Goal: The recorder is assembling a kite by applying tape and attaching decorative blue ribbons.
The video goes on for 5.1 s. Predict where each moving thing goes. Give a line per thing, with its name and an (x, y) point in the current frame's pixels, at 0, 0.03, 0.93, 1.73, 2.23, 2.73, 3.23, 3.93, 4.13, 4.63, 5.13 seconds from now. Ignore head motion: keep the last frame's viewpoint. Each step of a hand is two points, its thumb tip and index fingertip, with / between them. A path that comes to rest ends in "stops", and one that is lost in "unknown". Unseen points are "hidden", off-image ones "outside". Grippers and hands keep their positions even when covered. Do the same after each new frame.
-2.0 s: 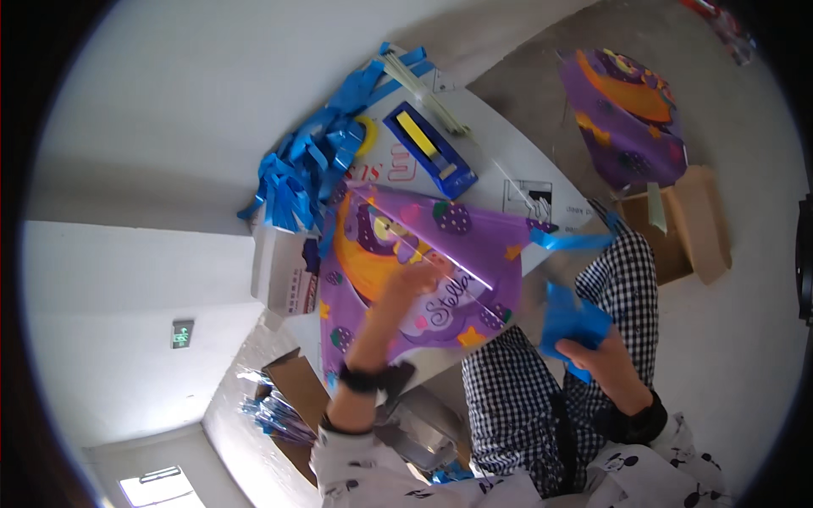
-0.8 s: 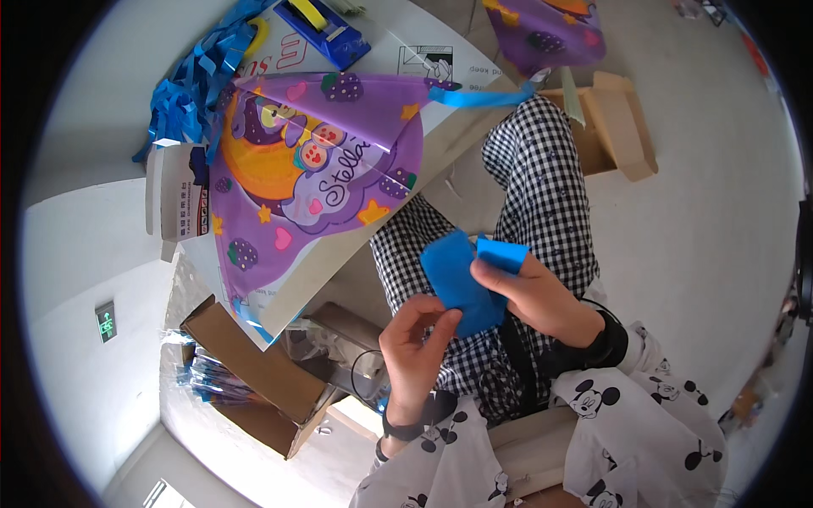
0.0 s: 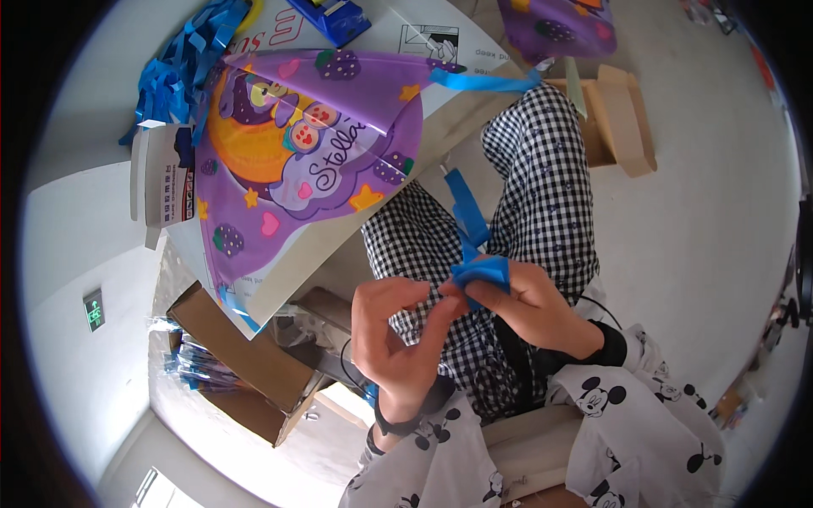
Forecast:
long blue ribbon: (475, 274) (475, 275) (469, 292) (472, 294) (486, 318) (425, 294) (345, 193) (394, 251) (337, 268) (430, 376) (374, 301)
long blue ribbon: (488, 272) (488, 273) (482, 284) (477, 281) (478, 269) (543, 206) (584, 175) (512, 212) (544, 181) (610, 241) (640, 177)
left hand: (447, 296)/(418, 288) (449, 296)/(421, 289) (451, 300)/(441, 298) (457, 317)/(465, 319) (458, 327)/(464, 337) (285, 379)/(278, 376) (374, 300)/(360, 264) (298, 274)/(290, 256) (202, 345)/(196, 335) (177, 408)/(176, 404) (163, 406)/(163, 401)
right hand: (471, 285)/(451, 279) (470, 289)/(451, 283) (470, 305)/(455, 298) (476, 310)/(462, 318) (481, 307)/(448, 300) (617, 162)/(600, 162) (678, 163)/(661, 156) (542, 158)/(521, 164) (606, 144)/(591, 142) (699, 153)/(691, 146) (724, 129)/(711, 119)

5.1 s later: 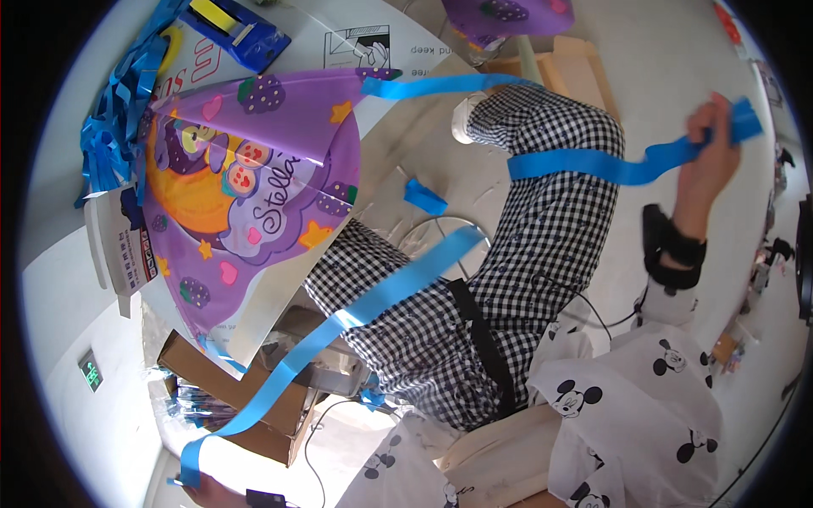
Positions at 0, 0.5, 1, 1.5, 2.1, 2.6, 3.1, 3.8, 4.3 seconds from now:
long blue ribbon: (349, 317) (357, 270) (347, 321) (360, 265) (388, 250) (380, 239) (375, 245) (365, 253) (372, 202)
long blue ribbon: (610, 168) (482, 197) (479, 203) (472, 218) (597, 150) (581, 116) (596, 122) (489, 140) (481, 134)
small crumpled blue ribbon scrap: (426, 197) (432, 204) (428, 206) (418, 209) (652, 123) (596, 93) (550, 104) hidden hidden
left hand: (179, 463)/(177, 458) (268, 357)/(266, 356) (290, 374)/(280, 371) (289, 347)/(288, 338) (302, 359)/(308, 350) (302, 360)/(309, 361) (316, 354)/(316, 349) (339, 248)/(333, 242) (358, 220)/(353, 193)
right hand: (705, 112)/(690, 101) (436, 209)/(436, 210) (440, 198)/(441, 198) (467, 197)/(457, 210) (667, 119)/(659, 118) (607, 111)/(611, 92) (613, 93)/(605, 91) (382, 274)/(391, 261) (386, 182)/(397, 182)

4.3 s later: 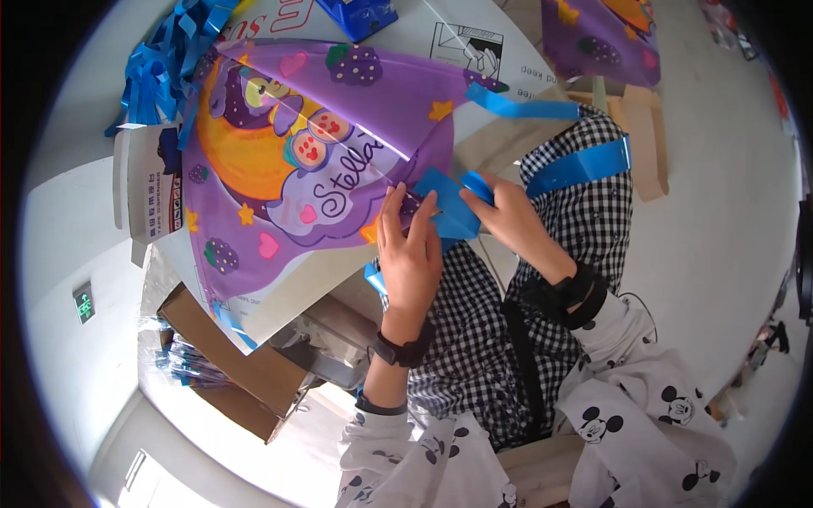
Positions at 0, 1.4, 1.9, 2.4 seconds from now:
right hand: (463, 193)/(471, 195) (462, 216)/(444, 180) stops

